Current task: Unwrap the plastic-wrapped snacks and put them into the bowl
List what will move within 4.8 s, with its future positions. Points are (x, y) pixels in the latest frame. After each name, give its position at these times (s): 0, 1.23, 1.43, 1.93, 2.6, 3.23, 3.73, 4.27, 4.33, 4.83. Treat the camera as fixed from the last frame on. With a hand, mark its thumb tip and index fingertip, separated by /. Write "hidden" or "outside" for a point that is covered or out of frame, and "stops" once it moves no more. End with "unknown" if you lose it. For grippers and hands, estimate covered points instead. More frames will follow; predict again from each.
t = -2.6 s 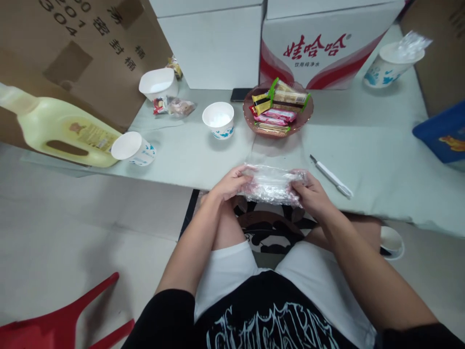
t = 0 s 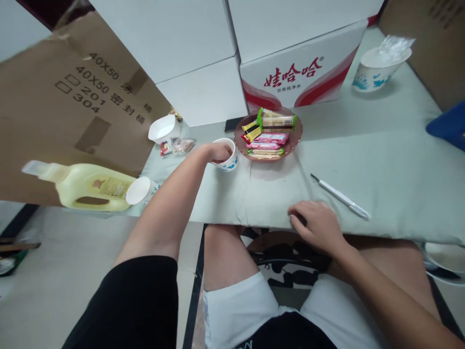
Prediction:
pink snack packet: (185, 145) (185, 154) (193, 175) (284, 204) (291, 202) (292, 205) (279, 197) (283, 200) stops
clear plastic wrap: (185, 145) (185, 154) (195, 174) (284, 202) (289, 200) (290, 203) (279, 194) (283, 198) stops
white utility knife: (341, 198) (341, 198) (341, 198) (341, 198) (341, 198) (341, 198) (341, 198) (320, 197) (307, 201) (312, 220)
right hand: (292, 214)/(291, 217) (288, 216)/(292, 220) (290, 217)/(292, 219) (296, 219)/(292, 202) (301, 214)/(300, 193) (298, 207)/(299, 191) (323, 203)/(320, 188) (327, 209)/(313, 210) (312, 213)/(305, 218) (314, 232)/(319, 246)

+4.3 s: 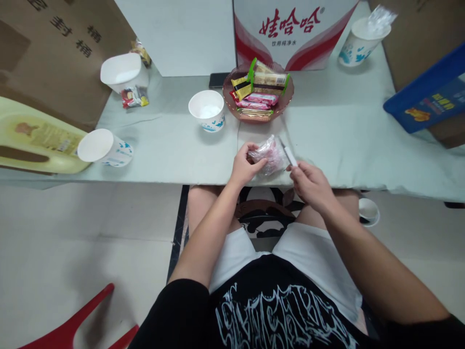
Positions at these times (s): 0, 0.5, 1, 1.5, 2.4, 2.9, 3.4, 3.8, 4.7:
pink snack packet: (268, 157) (269, 156) (270, 155) (267, 159) (274, 161) (269, 159) (274, 157) (279, 156) (279, 92)
clear plastic wrap: (268, 155) (269, 154) (269, 154) (279, 164) (262, 168) (254, 177) (251, 161) (255, 163) (248, 143)
white utility knife: (290, 156) (290, 177) (316, 147) (316, 137) stops
left hand: (267, 159)/(258, 150) (268, 160)/(259, 151) (269, 158)/(257, 141) (248, 158)/(247, 155) (238, 192)/(238, 193) (254, 168)/(247, 172) (238, 151)/(233, 154) (235, 154)/(232, 160) (233, 155)/(232, 161)
right hand: (294, 165)/(285, 173) (292, 184)/(294, 197) (319, 162)/(319, 145) (305, 168)/(296, 170) (289, 181)/(282, 157) (274, 171)/(269, 160) (270, 168)/(273, 148) (282, 167)/(285, 159) (283, 89)/(275, 83)

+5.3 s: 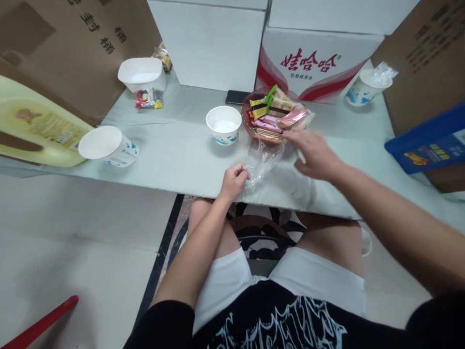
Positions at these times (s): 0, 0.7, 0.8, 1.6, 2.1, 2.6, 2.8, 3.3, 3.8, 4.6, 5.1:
clear plastic wrap: (262, 163) (270, 177) (271, 177) (272, 186) (276, 184) (285, 184) (291, 189) (282, 187) (284, 195) (286, 187) (289, 185)
left hand: (246, 172)/(245, 178) (226, 178)/(219, 172) (230, 185)/(221, 170) (233, 201)/(234, 199) (242, 194)/(237, 193) (245, 194)/(243, 195) (249, 199)/(247, 199) (242, 186)/(236, 190) (251, 178)/(247, 191) (254, 176)/(249, 189) (262, 174)/(259, 163)

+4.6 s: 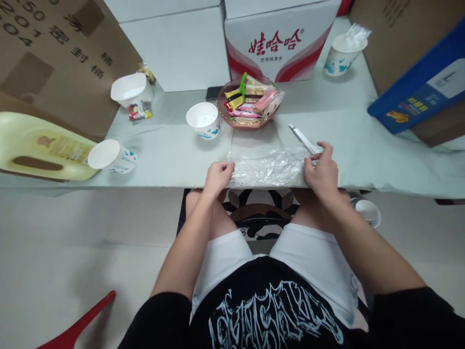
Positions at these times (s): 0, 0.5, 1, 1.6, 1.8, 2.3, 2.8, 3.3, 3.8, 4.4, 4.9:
clear plastic wrap: (267, 168) (271, 166) (265, 177) (264, 185) (263, 186) (263, 181) (263, 181) (256, 170) (259, 167) (262, 165) (263, 158)
left hand: (235, 162)/(233, 175) (245, 160)/(241, 150) (256, 174)/(255, 158) (252, 179)/(253, 179) (249, 178)/(250, 172) (251, 167)/(250, 181) (251, 172)/(247, 173) (253, 176)/(248, 169) (251, 168)/(249, 160) (255, 170)/(250, 157) (249, 157)/(247, 154)
right hand: (307, 161)/(315, 144) (301, 169)/(301, 147) (274, 194)/(277, 158) (266, 176)/(266, 173) (270, 175)/(265, 167) (282, 164)/(275, 185) (282, 173)/(281, 157) (268, 166)/(272, 150) (268, 162)/(269, 160) (271, 165)/(277, 152) (272, 166)/(276, 165)

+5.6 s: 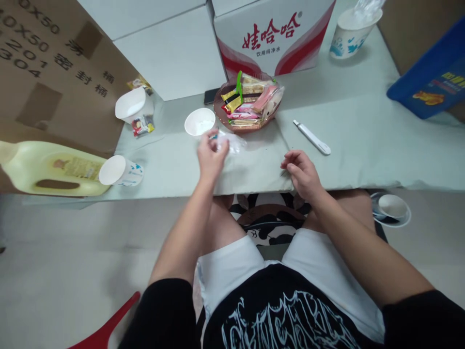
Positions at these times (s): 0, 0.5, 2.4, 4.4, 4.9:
plastic-wrapped red and yellow snack: (142, 125) (142, 125) (142, 125) (143, 124) (149, 134)
left hand: (228, 138)/(222, 139) (204, 102)/(200, 107) (201, 133)/(205, 133) (160, 127)/(157, 130) (165, 151)/(162, 144)
right hand: (285, 165)/(283, 159) (281, 169)/(279, 171) (278, 170)/(276, 175) (276, 171)/(276, 180) (275, 175)/(274, 181)

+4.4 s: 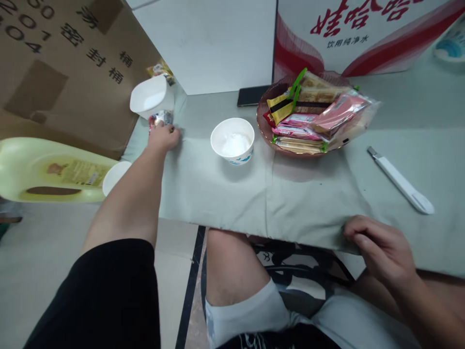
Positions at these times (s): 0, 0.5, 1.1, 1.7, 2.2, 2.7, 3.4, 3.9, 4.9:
white utility knife: (401, 181) (401, 181) (401, 181) (401, 181) (401, 181) (401, 181) (418, 190) (368, 227) (434, 205)
plastic-wrapped red and yellow snack: (161, 120) (167, 140) (174, 129) (267, 222) (375, 237) (342, 211) (347, 226) (349, 229) (331, 201)
left hand: (181, 127)/(177, 128) (186, 162)/(182, 150) (186, 138)/(180, 124) (239, 200)/(257, 179) (368, 228)/(340, 180) unknown
right hand: (352, 230)/(349, 242) (353, 239)/(347, 246) (355, 230)/(352, 241) (351, 234)/(346, 232) (362, 227)/(356, 193) (355, 209)/(348, 187) (449, 211)/(433, 204) (423, 250)/(391, 235) (409, 230)/(405, 213)

